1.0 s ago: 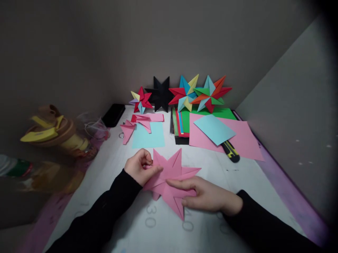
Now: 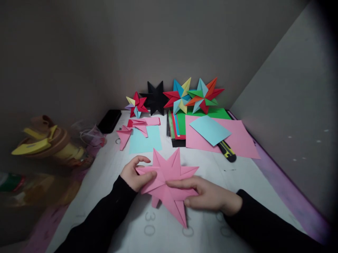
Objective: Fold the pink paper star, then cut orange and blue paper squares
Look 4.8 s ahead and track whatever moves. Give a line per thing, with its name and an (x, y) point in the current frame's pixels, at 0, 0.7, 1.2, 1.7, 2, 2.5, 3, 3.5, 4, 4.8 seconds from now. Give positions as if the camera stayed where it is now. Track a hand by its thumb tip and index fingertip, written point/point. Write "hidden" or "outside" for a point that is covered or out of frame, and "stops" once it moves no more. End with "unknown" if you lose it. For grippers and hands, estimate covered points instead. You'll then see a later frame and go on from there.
left hand: (157, 171)/(149, 163) (158, 173)/(149, 172) (150, 173)/(150, 167) (147, 170)/(149, 172) (149, 170)/(149, 171) (147, 171)/(149, 168) (148, 173)/(146, 171) (144, 167)/(144, 165) (145, 172)/(151, 166) (151, 176)/(152, 173)

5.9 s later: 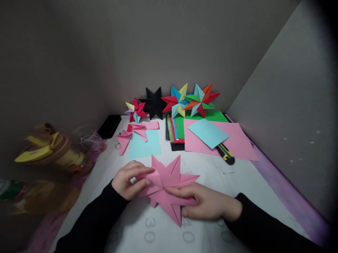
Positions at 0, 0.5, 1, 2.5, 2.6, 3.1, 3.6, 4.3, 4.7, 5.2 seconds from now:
large pink origami star: (168, 186) (167, 187) (167, 189) (170, 184) (171, 184) (169, 185) (172, 171) (170, 173) (170, 170) (174, 166)
left hand: (150, 180)/(154, 171) (149, 185)/(152, 184) (145, 172)/(135, 187) (148, 175)/(152, 171) (149, 175)/(153, 171) (155, 176)/(148, 171) (151, 169)/(146, 168) (154, 171)/(149, 172) (151, 169)/(151, 169) (166, 164)/(168, 166)
right hand: (183, 218)/(164, 188) (183, 217)/(162, 190) (184, 217)/(165, 190) (184, 204)/(169, 180) (184, 204)/(168, 180) (183, 205)/(168, 183) (181, 194)/(171, 170) (180, 198)/(170, 172) (180, 197)/(169, 170) (180, 194)/(172, 166)

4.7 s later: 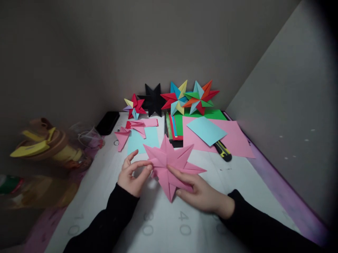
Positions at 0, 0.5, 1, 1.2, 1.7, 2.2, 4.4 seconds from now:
large pink origami star: (168, 166) (172, 162) (173, 162) (172, 162) (168, 175) (166, 179) (171, 163)
left hand: (149, 164)/(149, 165) (165, 160)/(166, 162) (168, 161)/(168, 163) (168, 161)/(165, 165) (155, 162)/(145, 150) (163, 171)/(153, 161) (129, 118)/(130, 112)
right hand: (178, 192)/(168, 166) (178, 189)/(170, 162) (180, 190)/(171, 162) (180, 191)/(170, 164) (183, 196)/(169, 173) (182, 199)/(165, 178) (187, 185)/(171, 162)

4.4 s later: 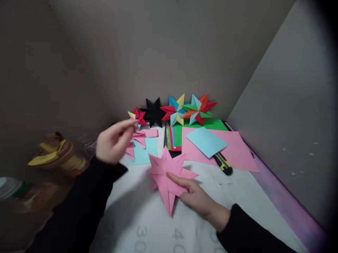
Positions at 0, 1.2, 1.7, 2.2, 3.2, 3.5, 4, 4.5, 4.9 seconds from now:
large pink origami star: (167, 175) (168, 175) (177, 165) (172, 173) (172, 172) (172, 172) (171, 173) (168, 174) (168, 174)
folded pink paper star module: (130, 150) (133, 153) (139, 156) (145, 187) (159, 185) (158, 183) (157, 178) stops
left hand: (128, 132)/(129, 126) (125, 150)/(120, 152) (129, 161)/(130, 155) (136, 172)/(137, 171) (147, 171)/(142, 172) (145, 170)/(140, 172) (142, 167)/(137, 169) (148, 168)/(143, 169) (147, 167)/(142, 170)
right hand: (182, 199)/(167, 175) (181, 197)/(168, 174) (183, 186)/(177, 164) (181, 195)/(172, 174) (182, 202)/(169, 174) (181, 203)/(170, 173) (182, 202)/(169, 175) (179, 204)/(166, 176) (176, 204)/(167, 177)

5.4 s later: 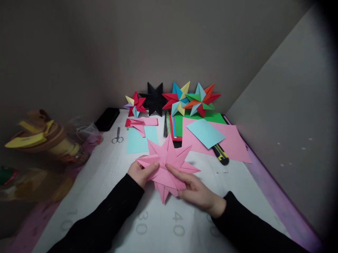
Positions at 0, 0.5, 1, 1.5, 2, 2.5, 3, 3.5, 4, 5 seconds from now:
large pink origami star: (166, 166) (159, 168) (164, 173) (164, 175) (163, 176) (163, 175) (163, 178) stops
folded pink paper star module: (158, 173) (149, 172) (154, 177) (153, 178) (153, 179) (153, 177) (153, 180) (153, 181) stops
left hand: (160, 162)/(156, 160) (152, 161)/(150, 160) (155, 165)/(145, 150) (148, 160)/(143, 163) (149, 158)/(143, 161) (148, 158)/(144, 158) (154, 166)/(149, 169) (154, 165)/(149, 167) (155, 164)/(151, 167) (157, 166)/(146, 165)
right hand: (176, 194)/(167, 167) (200, 168)/(179, 164) (180, 191)/(167, 173) (178, 196)/(166, 176) (176, 197)/(164, 176) (175, 196)/(165, 173) (174, 200)/(163, 176) (175, 201)/(163, 176) (173, 203)/(162, 177) (171, 200)/(161, 180)

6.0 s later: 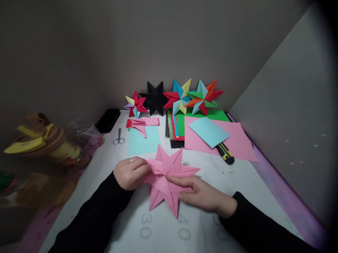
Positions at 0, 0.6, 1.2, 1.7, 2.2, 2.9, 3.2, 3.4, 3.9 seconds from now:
left hand: (148, 168)/(150, 169) (154, 168)/(152, 162) (150, 168)/(145, 164) (146, 165)/(143, 161) (146, 168)/(146, 167) (147, 163)/(143, 160) (148, 162)/(149, 161) (148, 161)/(148, 159) (150, 167)/(146, 164)
right hand: (177, 199)/(167, 177) (176, 198)/(166, 175) (176, 201)/(166, 178) (176, 201)/(166, 178) (178, 203)/(166, 178) (179, 208)/(165, 181) (179, 207)/(165, 181) (179, 208)/(164, 181) (178, 211)/(162, 184)

